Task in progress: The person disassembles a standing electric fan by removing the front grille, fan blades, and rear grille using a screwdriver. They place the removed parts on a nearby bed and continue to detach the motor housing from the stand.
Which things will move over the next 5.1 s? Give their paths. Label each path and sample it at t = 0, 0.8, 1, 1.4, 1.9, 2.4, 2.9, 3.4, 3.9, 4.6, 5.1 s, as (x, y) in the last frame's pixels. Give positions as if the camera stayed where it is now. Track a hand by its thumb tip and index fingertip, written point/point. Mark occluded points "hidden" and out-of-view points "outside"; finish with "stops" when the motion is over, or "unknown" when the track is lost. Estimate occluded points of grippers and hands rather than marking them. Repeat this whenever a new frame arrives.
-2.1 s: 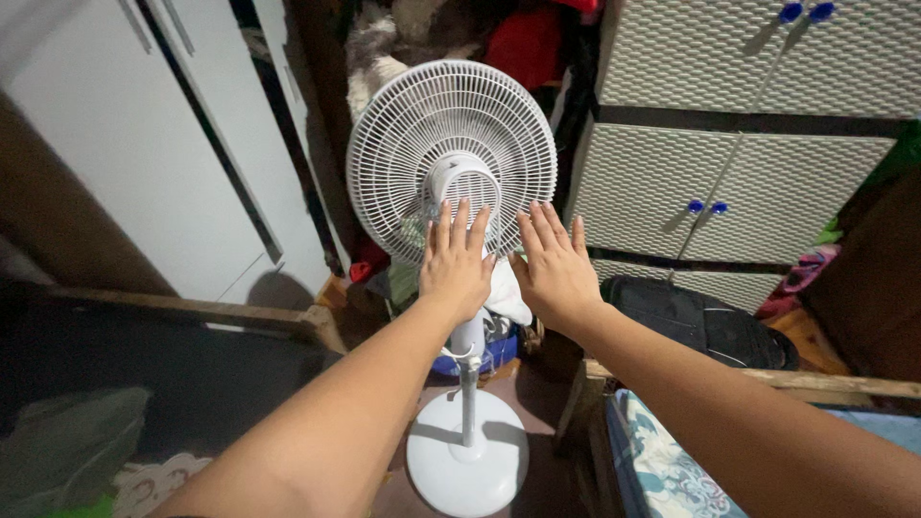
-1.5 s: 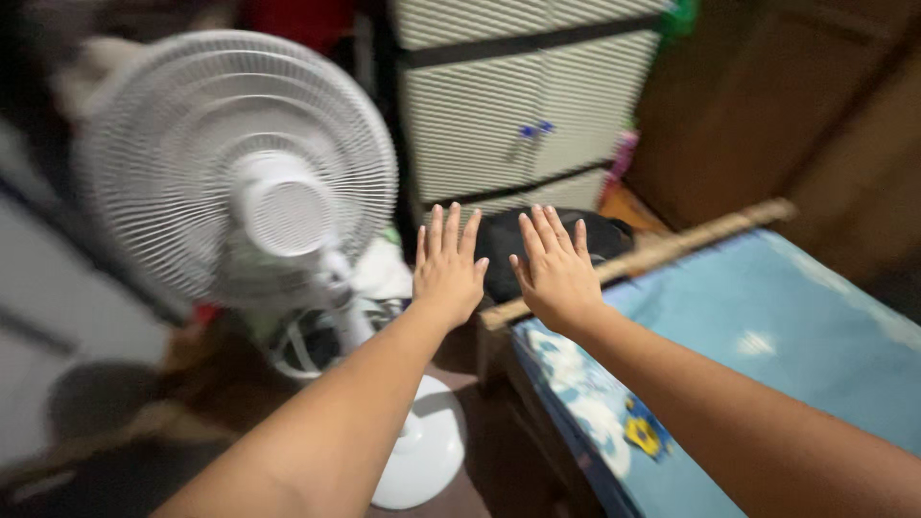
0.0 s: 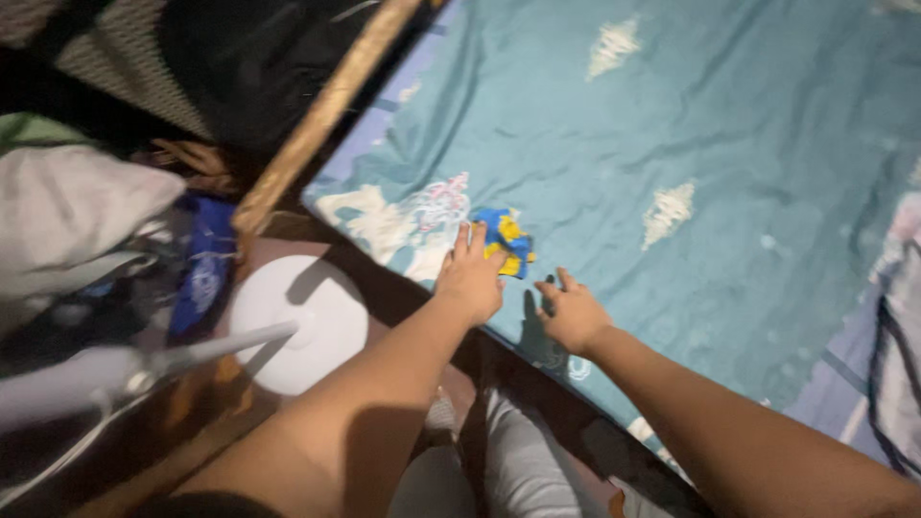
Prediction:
blue and yellow cloth: (505, 242) (541, 223) (525, 223) (525, 223) (525, 223) (525, 223) (525, 223) (525, 223) hidden hidden hidden
left hand: (500, 286)/(506, 251) (580, 286)/(572, 266) (633, 341)/(625, 315) (919, 491)/(918, 460) outside outside outside outside unknown
right hand: (539, 314)/(538, 282) (629, 369)/(640, 338) (661, 408)/(679, 371) outside/(912, 493) outside outside outside outside unknown

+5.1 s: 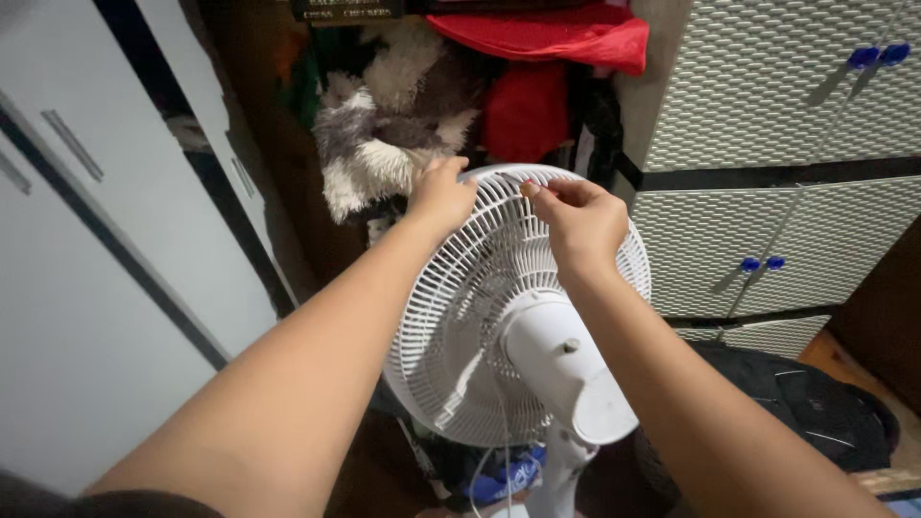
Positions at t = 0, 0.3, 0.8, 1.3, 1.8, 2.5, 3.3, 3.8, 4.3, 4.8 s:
small screwdriver with amber handle: (530, 187) (519, 179) (508, 166) (502, 166) (507, 166) stops
right hand: (529, 186)/(542, 190) (518, 175)/(538, 179) (506, 163)/(521, 159) (506, 155)/(511, 156) (509, 166)/(525, 165) (512, 169)/(523, 164) (513, 175)/(518, 163) (520, 185)/(521, 159) (505, 164)/(519, 153) (510, 169)/(518, 154)

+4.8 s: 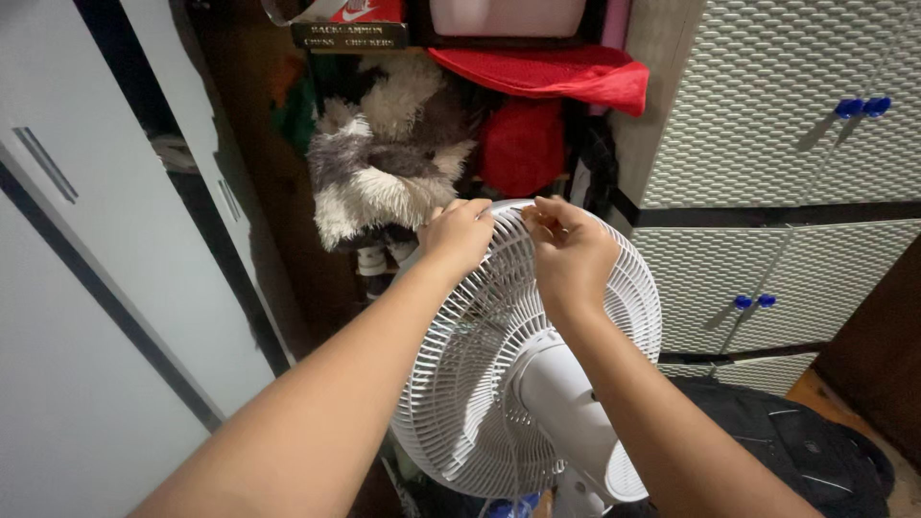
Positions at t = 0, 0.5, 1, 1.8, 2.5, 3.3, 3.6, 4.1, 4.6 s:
left hand: (487, 215)/(487, 203) (488, 215)/(488, 203) (490, 213)/(489, 202) (492, 214)/(500, 197) (491, 217)/(500, 200) (494, 218)/(509, 207) stops

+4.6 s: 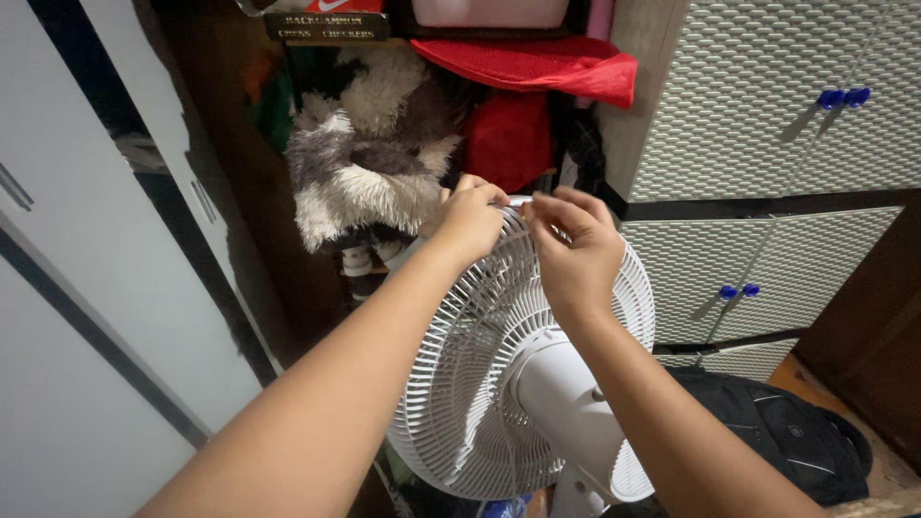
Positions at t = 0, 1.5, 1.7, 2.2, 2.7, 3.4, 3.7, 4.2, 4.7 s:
small screwdriver with amber handle: (527, 210) (532, 209) (530, 211) (537, 209) (526, 206) (521, 210) (522, 208) (539, 203) (730, 311)
left hand: (495, 215)/(506, 209) (501, 206)/(510, 200) (499, 205)/(506, 203) (486, 211)/(477, 186) (484, 211)/(491, 194) (490, 209)/(507, 193) (489, 215)/(503, 203) (498, 192)/(501, 190) (665, 262)/(676, 253)
right hand: (531, 214)/(537, 196) (538, 214)/(537, 199) (538, 220)/(532, 202) (536, 215)/(555, 181) (533, 219)/(529, 207) (527, 224)/(519, 215) (526, 218)/(522, 211) (545, 215)/(548, 203) (763, 338)/(770, 317)

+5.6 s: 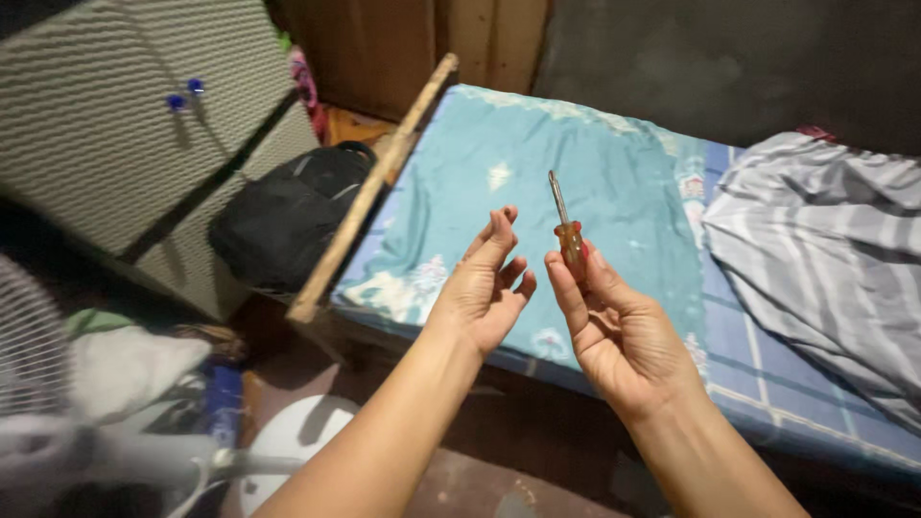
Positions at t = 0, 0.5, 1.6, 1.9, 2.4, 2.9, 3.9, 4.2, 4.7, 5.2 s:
small screwdriver with amber handle: (568, 235) (640, 206) (607, 267) (599, 272) (571, 278) (567, 281) hidden hidden hidden hidden
left hand: (497, 215)/(512, 214) (576, 202)/(576, 212) (542, 272)/(539, 275) (543, 275)/(539, 276) (545, 288)/(536, 280) (543, 298)/(540, 287) (131, 336)/(117, 315) outside outside outside
right hand: (596, 255)/(575, 241) (657, 223)/(645, 217) (614, 274)/(607, 277) (607, 281)/(599, 283) (570, 285)/(573, 286) (571, 284)/(580, 292) (190, 277)/(214, 292) outside outside outside

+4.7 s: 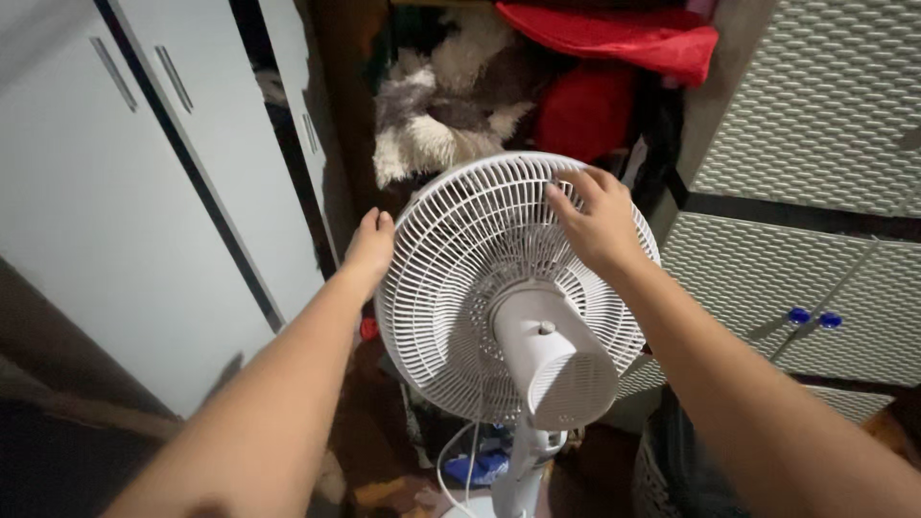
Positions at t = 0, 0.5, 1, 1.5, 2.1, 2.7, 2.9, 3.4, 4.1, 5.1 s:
round gray front fan grille: (511, 281) (511, 281) (493, 293) (495, 286) (508, 281) (502, 279) (488, 290) (454, 210) (262, 210) (293, 505)
left hand: (385, 215)/(374, 212) (396, 217)/(408, 226) (403, 200)/(408, 193) (401, 188)/(415, 203) (452, 168)/(452, 187) (468, 164)/(477, 182) (457, 187)/(442, 206) (425, 145)/(403, 154) (97, 253)/(133, 269) outside
right hand: (549, 197)/(560, 177) (482, 169)/(495, 146) (487, 166)/(496, 147) (490, 169)/(507, 153) (508, 168)/(522, 148) (512, 165)/(525, 150) (516, 166)/(526, 150) (517, 170)/(527, 151) (513, 213)/(533, 174) outside

